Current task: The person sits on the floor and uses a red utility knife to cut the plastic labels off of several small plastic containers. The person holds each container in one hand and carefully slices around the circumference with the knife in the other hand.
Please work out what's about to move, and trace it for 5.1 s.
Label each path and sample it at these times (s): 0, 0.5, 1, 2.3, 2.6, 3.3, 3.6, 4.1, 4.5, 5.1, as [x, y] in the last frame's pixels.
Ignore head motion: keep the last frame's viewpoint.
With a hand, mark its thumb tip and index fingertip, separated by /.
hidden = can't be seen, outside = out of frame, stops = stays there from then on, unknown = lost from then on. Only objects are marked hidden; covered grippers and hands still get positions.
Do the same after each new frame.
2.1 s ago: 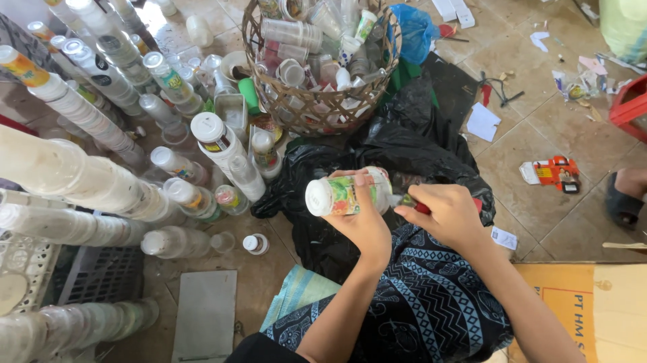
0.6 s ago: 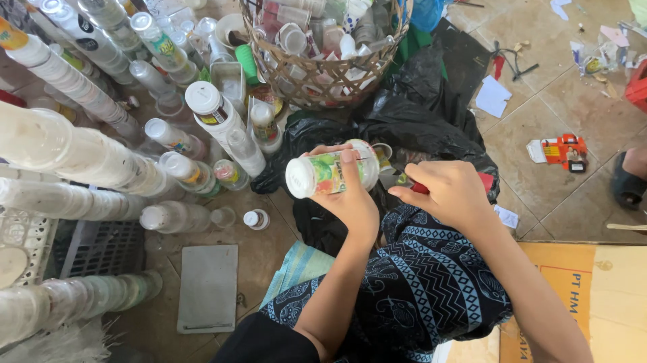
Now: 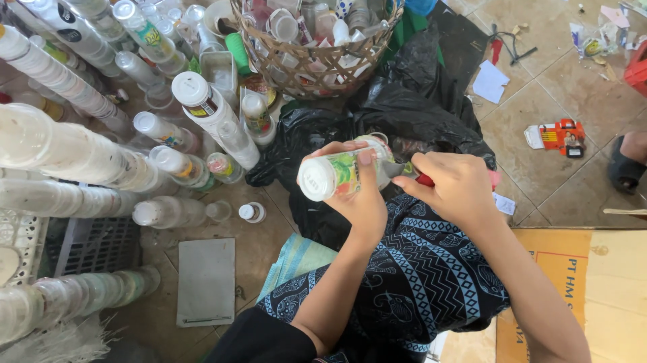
red utility knife: [427, 178] [427, 181] [425, 176] [433, 177] [422, 180] [366, 129] [375, 139] [387, 133] [412, 128] [468, 120]
plastic cup with green label: [342, 172] [344, 174] [348, 172] [348, 167] [317, 154] [280, 135] [286, 129] [323, 139] outside hidden
left hand: [373, 151]/[323, 151] [371, 153]/[328, 149] [375, 152]/[333, 148] [381, 152]/[338, 133] [339, 136]/[298, 127] [295, 119]/[241, 122] [297, 120]/[251, 121] [347, 119]/[299, 120] outside [366, 202]/[363, 193]
right hand: [393, 178]/[420, 174] [398, 180]/[418, 182] [402, 173]/[416, 182] [411, 171]/[428, 186] [442, 117]/[385, 159] [360, 108]/[345, 132] [353, 137]/[355, 107] [355, 138]/[360, 130] [390, 124]/[384, 122] [465, 87]/[454, 82]

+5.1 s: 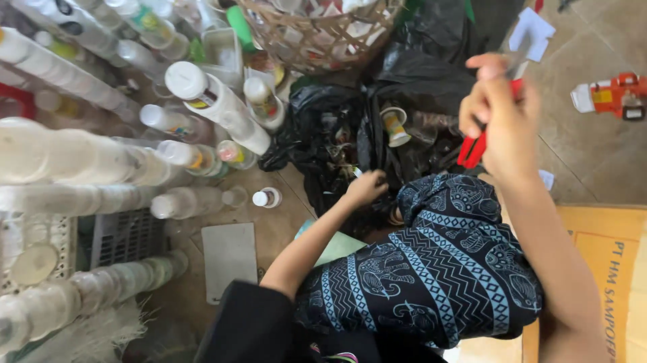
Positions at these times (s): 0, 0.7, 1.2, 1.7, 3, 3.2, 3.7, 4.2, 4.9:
red utility knife: [490, 116] [481, 113] [493, 110] [452, 130] [438, 118] [416, 133] [389, 155] stops
plastic cup with yellow-orange label: [395, 126] [406, 125] [416, 132] [409, 111] [370, 137] [359, 164] [355, 169] [350, 170] [348, 171]
left hand: [385, 187]/[382, 177] [404, 146]/[395, 136] [403, 131]/[401, 127] [385, 108]/[374, 115] [330, 120]/[380, 121] [332, 120]/[373, 122] [346, 129]/[361, 133] [338, 127]/[354, 131] [342, 127]/[358, 127]
right hand: [488, 74]/[474, 68] [474, 74]/[461, 79] [480, 83]/[470, 87] [418, 134]/[418, 120] [402, 127]/[419, 94] [381, 154]/[400, 122] [368, 170]/[382, 146] [367, 166]/[391, 151] [368, 167]/[391, 152]

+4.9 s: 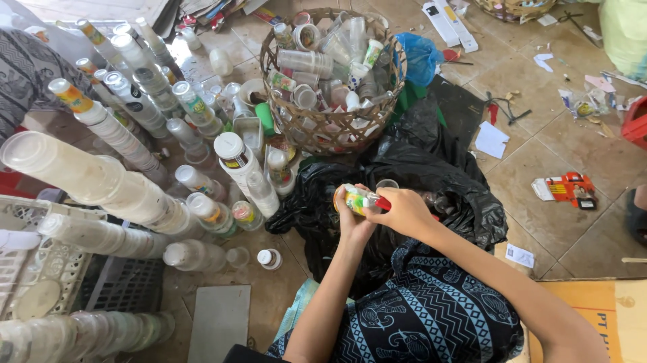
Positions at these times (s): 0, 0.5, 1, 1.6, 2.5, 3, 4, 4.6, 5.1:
red utility knife: [383, 203] [390, 198] [398, 191] [405, 195] [412, 203] [408, 202] [416, 198] stops
plastic cup with yellow-orange label: [357, 201] [354, 191] [363, 184] [350, 181] [359, 201] [354, 188] [382, 207] [386, 201] [368, 190]
left hand: [342, 186]/[354, 189] [334, 176]/[348, 175] [339, 171]/[361, 169] [372, 182]/[340, 159] [382, 198]/[348, 184] [378, 196]/[349, 167] [368, 182]/[375, 170] [376, 184]/[370, 170] [380, 189]/[349, 176]
right hand: [366, 216]/[385, 204] [369, 206]/[384, 199] [377, 203]/[392, 189] [386, 194]/[390, 189] [391, 203]/[402, 200] [385, 200]/[398, 200] [394, 195]/[408, 186] [396, 193]/[413, 191] [391, 193]/[404, 195]

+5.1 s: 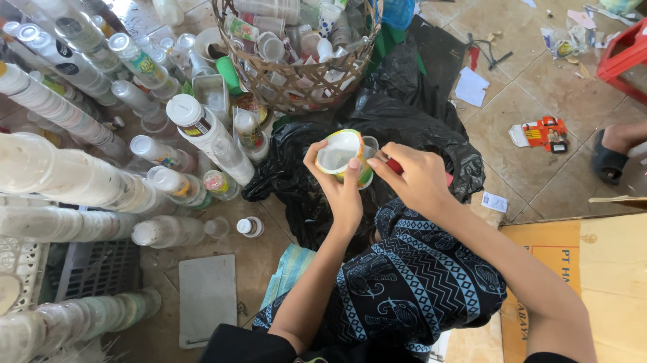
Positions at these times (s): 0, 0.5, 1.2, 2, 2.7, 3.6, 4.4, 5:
red utility knife: [395, 166] [423, 131] [415, 161] [442, 165] [413, 172] [417, 175] [416, 168] [416, 170]
plastic cup with yellow-orange label: [346, 158] [351, 167] [369, 122] [364, 148] [345, 156] [345, 159] [345, 161] [350, 164]
left hand: [359, 157]/[325, 144] [376, 173]/[337, 156] [360, 156]/[346, 128] [389, 180]/[347, 133] [382, 177]/[334, 131] [384, 175]/[352, 139] stops
right hand: [371, 162]/[384, 162] [400, 117]/[410, 124] [398, 145]/[391, 145] [407, 176]/[397, 166] [391, 177]/[406, 176] [394, 178]/[414, 178] [392, 170]/[409, 169] [393, 168]/[413, 177]

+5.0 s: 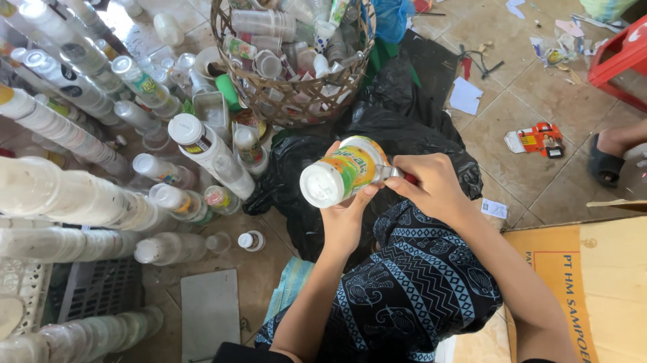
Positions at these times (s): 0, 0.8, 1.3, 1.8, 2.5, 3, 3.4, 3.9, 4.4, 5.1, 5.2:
red utility knife: [408, 176] [411, 167] [412, 170] [420, 160] [419, 163] [415, 166] stops
plastic cup with yellow-orange label: [344, 172] [334, 157] [337, 157] [344, 158] [335, 155] [337, 158] [332, 157] [335, 159] [341, 161] stops
left hand: [380, 184]/[349, 148] [373, 169]/[349, 145] [374, 171]/[350, 144] [377, 175]/[355, 146] [364, 175]/[350, 144] [363, 183]/[344, 137] [359, 182]/[341, 137] [360, 185]/[345, 138] [364, 190]/[348, 138] stops
right hand: [386, 175]/[406, 183] [395, 178]/[392, 142] [396, 172]/[380, 151] [405, 158]/[389, 140] [407, 162]/[397, 131] [404, 163]/[387, 143] [399, 158]/[377, 141] [404, 164]/[392, 135] [406, 166]/[386, 147] stops

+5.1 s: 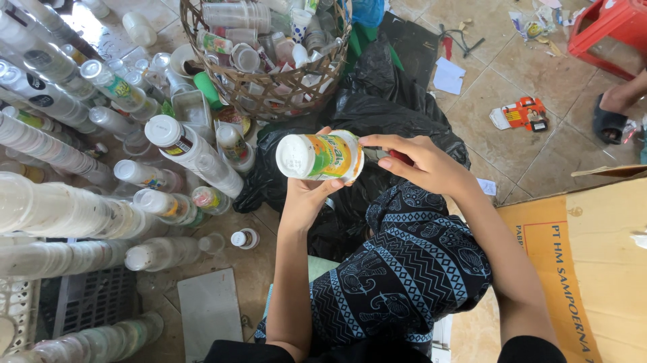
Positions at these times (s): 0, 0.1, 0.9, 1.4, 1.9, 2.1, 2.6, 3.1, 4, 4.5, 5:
red utility knife: [398, 156] [398, 158] [393, 153] [394, 150] [387, 157] [385, 158] [382, 160] [386, 160] [388, 161] [389, 161] [391, 157]
plastic cup with yellow-orange label: [320, 157] [321, 159] [319, 163] [322, 168] [304, 152] [314, 157] [310, 160] [312, 162] [308, 155] [311, 158] [314, 159]
left hand: [344, 183]/[325, 132] [344, 184]/[325, 133] [339, 189]/[323, 137] [342, 196]/[327, 141] [330, 176]/[309, 132] [335, 181]/[315, 134] [332, 183]/[313, 137] [333, 187]/[315, 139] [329, 181]/[315, 134] [332, 182]/[319, 136] [333, 183]/[321, 141]
right hand: [386, 158]/[366, 139] [386, 158]/[363, 140] [377, 147]/[352, 132] [380, 145]/[358, 129] [374, 159]/[357, 123] [369, 161]/[350, 130] [367, 167]/[347, 142] [368, 166]/[349, 144] [373, 170]/[353, 139] [370, 165]/[349, 142] [374, 157]/[354, 141]

